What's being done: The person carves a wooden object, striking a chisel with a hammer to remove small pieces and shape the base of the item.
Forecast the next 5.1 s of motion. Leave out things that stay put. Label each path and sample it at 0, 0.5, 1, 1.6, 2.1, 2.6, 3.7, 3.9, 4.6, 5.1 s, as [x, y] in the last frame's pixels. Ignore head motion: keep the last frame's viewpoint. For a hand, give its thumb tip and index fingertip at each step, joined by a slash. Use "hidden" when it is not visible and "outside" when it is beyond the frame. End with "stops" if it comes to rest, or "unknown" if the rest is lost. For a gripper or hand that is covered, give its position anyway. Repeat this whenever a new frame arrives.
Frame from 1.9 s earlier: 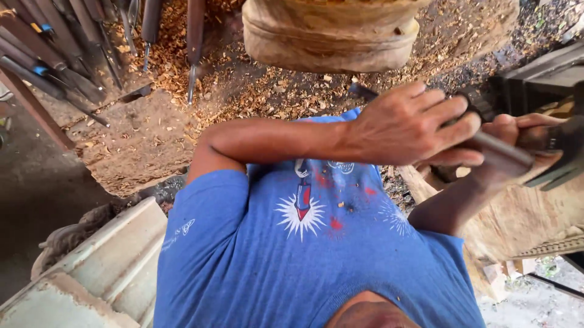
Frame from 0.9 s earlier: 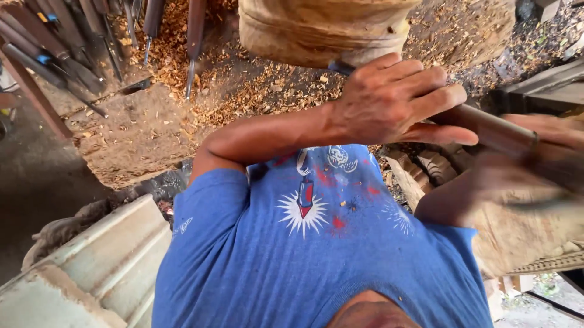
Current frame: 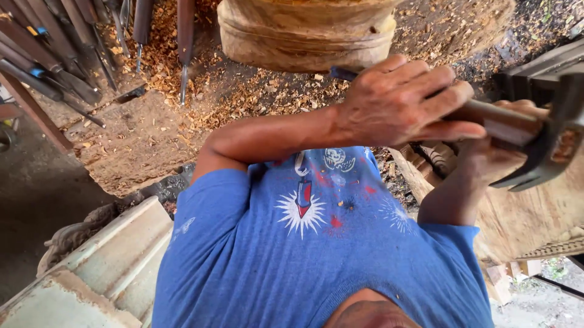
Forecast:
claw hammer: [538, 138] [551, 154] [558, 152] [565, 167] [475, 150] [517, 163] [475, 158] [501, 162] [525, 185] [483, 168]
flat chisel with dark brown handle: [438, 103] [434, 105] [423, 96] [421, 106] [387, 99] [408, 117] [381, 107] [379, 100] [371, 124] [374, 127]
left hand: [476, 142]/[468, 92] [469, 134]/[456, 88] [455, 130]/[439, 82] [449, 142]/[441, 90] [426, 154]/[401, 105] [440, 158]/[413, 106] [423, 149]/[394, 99] [404, 134]/[380, 89] [398, 156]/[377, 112] [396, 168]/[373, 118]
right hand: [556, 123]/[545, 127] [527, 112]/[533, 114] [509, 111]/[530, 112] [543, 125]/[546, 134] [483, 121]/[487, 131] [510, 121]/[514, 133] [497, 124]/[500, 134] [473, 120]/[484, 133] [499, 133]/[515, 146] [468, 137]/[472, 149]

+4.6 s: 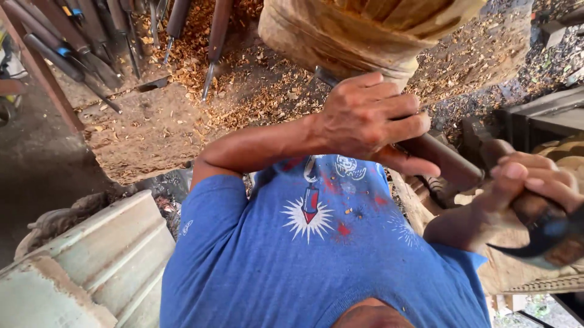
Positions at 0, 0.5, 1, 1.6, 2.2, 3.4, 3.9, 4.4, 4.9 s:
claw hammer: [538, 214] [501, 193] [518, 196] [528, 204] [465, 134] [478, 171] [441, 132] [431, 120] [421, 110]
flat chisel with dark brown handle: [400, 135] [402, 139] [417, 175] [407, 119] [259, 39] [366, 148] [230, 43] [256, 98] [187, 38]
left hand: [431, 168]/[418, 122] [427, 179]/[414, 127] [449, 212]/[436, 172] [440, 155]/[424, 109] [280, 56]/[266, 41] [384, 168]/[359, 121] [185, 16]/[180, 11] [255, 84]/[247, 61] [181, 14]/outside
right hand: [520, 162]/[533, 176] [490, 161]/[492, 173] [499, 151]/[513, 169] [502, 150]/[517, 168] [433, 107]/[445, 116] [438, 137]/[464, 141] [411, 109]/[424, 111] [404, 107]/[416, 108] [393, 100]/[404, 104]

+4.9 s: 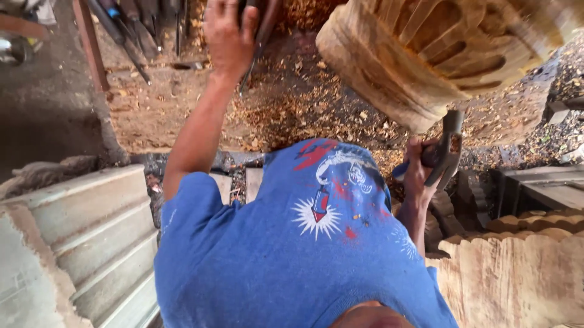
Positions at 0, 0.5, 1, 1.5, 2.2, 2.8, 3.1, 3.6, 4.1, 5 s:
claw hammer: [438, 155] [445, 156] [432, 142] [440, 129] [455, 116] [469, 119] [493, 129] [514, 151] [536, 167] outside
flat chisel with dark brown handle: [248, 32] [260, 40] stops
narrow chisel with thick grey-brown handle: hidden hidden [202, 33] [314, 29] [304, 53] [286, 86] [472, 188] [487, 156] [467, 140] [464, 149]
carved wooden vase-shaped piece: [438, 44] [438, 44] [438, 44] [412, 67] [386, 46] [342, 58] stops
right hand: [415, 139]/[423, 145] [422, 138]/[435, 142] [409, 128]/[430, 118] [415, 116]/[430, 104] [424, 109]/[444, 88] [447, 109]/[456, 96] [467, 116]/[478, 114] [469, 143]/[480, 141] [486, 169]/[518, 154] [560, 189]/outside

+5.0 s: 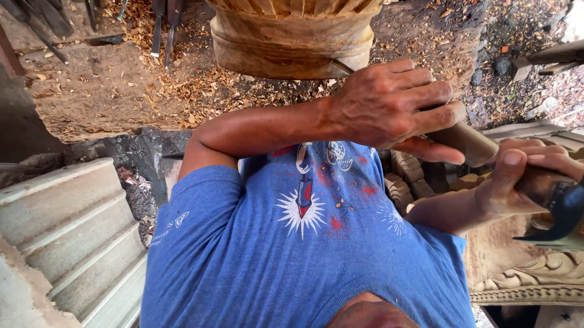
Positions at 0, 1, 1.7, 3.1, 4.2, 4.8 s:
claw hammer: [549, 191] [562, 172] [479, 153] [545, 187] [429, 100] [493, 164]
narrow chisel with thick grey-brown handle: [424, 120] [417, 105] [413, 107] [397, 113] [412, 166] [412, 137]
carved wooden vase-shaped piece: [292, 26] [292, 26] [292, 26] [292, 26] [333, 27] [331, 29]
left hand: [451, 165]/[451, 110] [446, 147]/[443, 95] [441, 152]/[439, 98] [422, 151]/[410, 104] [430, 203]/[432, 154] [430, 189]/[437, 135]
right hand: [517, 150]/[540, 158] [525, 132]/[534, 132] [497, 138]/[491, 142] [493, 121]/[508, 129] [400, 89]/[404, 69] [463, 136]/[482, 132]

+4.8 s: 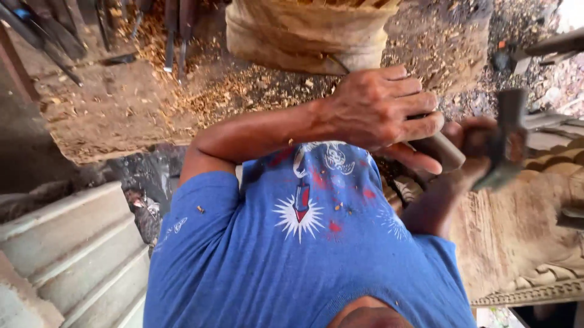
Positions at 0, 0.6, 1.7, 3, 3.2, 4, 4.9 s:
claw hammer: [495, 144] [492, 170] [524, 192] [475, 153] [421, 100] [430, 72] [567, 167]
narrow chisel with thick grey-brown handle: [406, 123] [409, 115] [421, 127] [403, 151] [361, 144] [238, 62] [439, 114]
carved wooden vase-shaped piece: [308, 24] [308, 24] [308, 24] [308, 24] [308, 24] [339, 46] [318, 24]
left hand: [428, 172]/[430, 119] [446, 171]/[441, 114] [458, 173]/[446, 117] [433, 208]/[429, 153] [378, 176]/[374, 129] [281, 68]/[241, 46] [467, 163]/[476, 103]
right hand: [462, 119]/[481, 113] [484, 160]/[491, 150] [489, 155]/[505, 155] [439, 118]/[463, 101] [418, 80]/[419, 55] [391, 65]/[409, 32] [529, 135]/[556, 134]

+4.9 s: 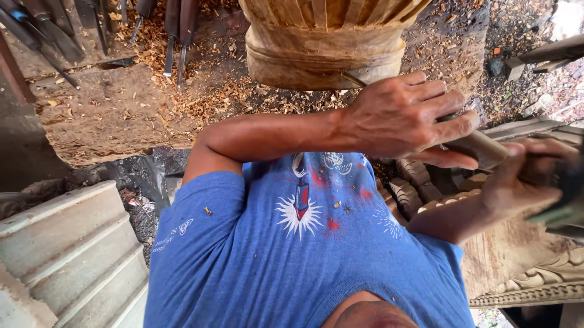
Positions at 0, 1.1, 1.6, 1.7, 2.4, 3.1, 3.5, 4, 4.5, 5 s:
claw hammer: [552, 178] [501, 164] [572, 177] [490, 169] [479, 159] [475, 179] [477, 179] [533, 208] [552, 206] [474, 175]
narrow chisel with thick grey-brown handle: [433, 126] [432, 122] [425, 124] [424, 128] [408, 151] [408, 139] [408, 145] [416, 143] [405, 136] [404, 137]
left hand: [460, 173]/[468, 116] [464, 157]/[461, 103] [457, 163]/[449, 114] [458, 167]/[455, 115] [431, 201]/[435, 151] [430, 192]/[436, 138] [432, 195]/[431, 141] [441, 186]/[439, 136] [436, 181]/[428, 131] [437, 182]/[434, 132]
right hand: [517, 147]/[542, 146] [534, 161]/[562, 144] [516, 149]/[541, 146] [503, 142]/[524, 144] [450, 128]/[464, 139] [471, 183]/[489, 157] [479, 186]/[494, 163] [488, 172]/[503, 159] [501, 163]/[517, 159] [480, 150]/[496, 156]

